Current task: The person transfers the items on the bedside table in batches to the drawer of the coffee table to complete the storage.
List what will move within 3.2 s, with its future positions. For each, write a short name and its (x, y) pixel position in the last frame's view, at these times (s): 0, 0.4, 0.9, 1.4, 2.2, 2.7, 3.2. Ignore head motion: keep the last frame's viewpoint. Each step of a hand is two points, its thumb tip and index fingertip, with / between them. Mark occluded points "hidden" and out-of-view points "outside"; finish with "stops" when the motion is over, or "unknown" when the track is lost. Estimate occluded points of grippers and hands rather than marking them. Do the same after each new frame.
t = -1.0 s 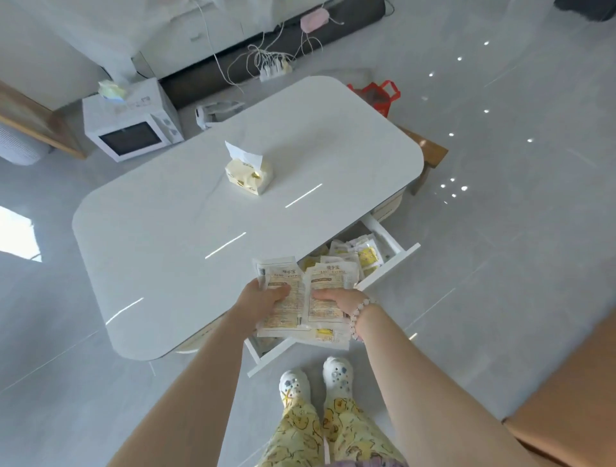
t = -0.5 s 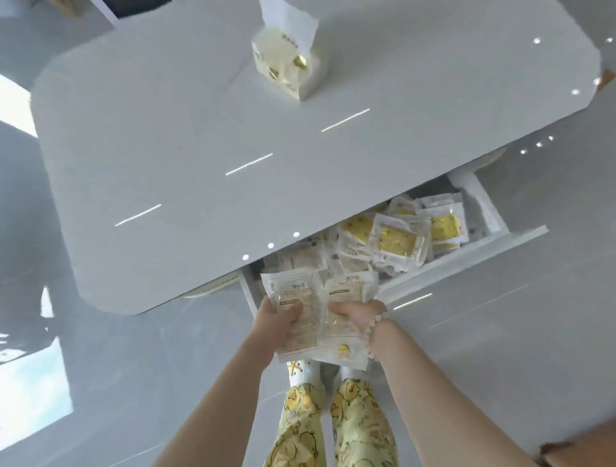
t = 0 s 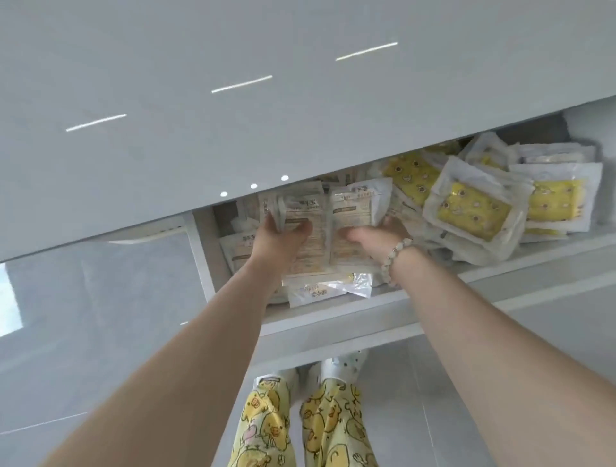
white coffee table drawer: (424, 274) (424, 274) (424, 274) (424, 274) (457, 252) (424, 178) hidden
left hand: (310, 217)/(273, 209) (311, 217)/(273, 207) (307, 224)/(267, 204) (350, 318)/(352, 322) (428, 304)/(414, 308) (384, 233)/(379, 209) (371, 161)/(369, 134)
right hand: (341, 231)/(347, 236) (337, 227)/(373, 224) (362, 232)/(398, 198) (464, 341)/(513, 368) (493, 265)/(476, 271) (479, 194)/(437, 203) (482, 132)/(468, 121)

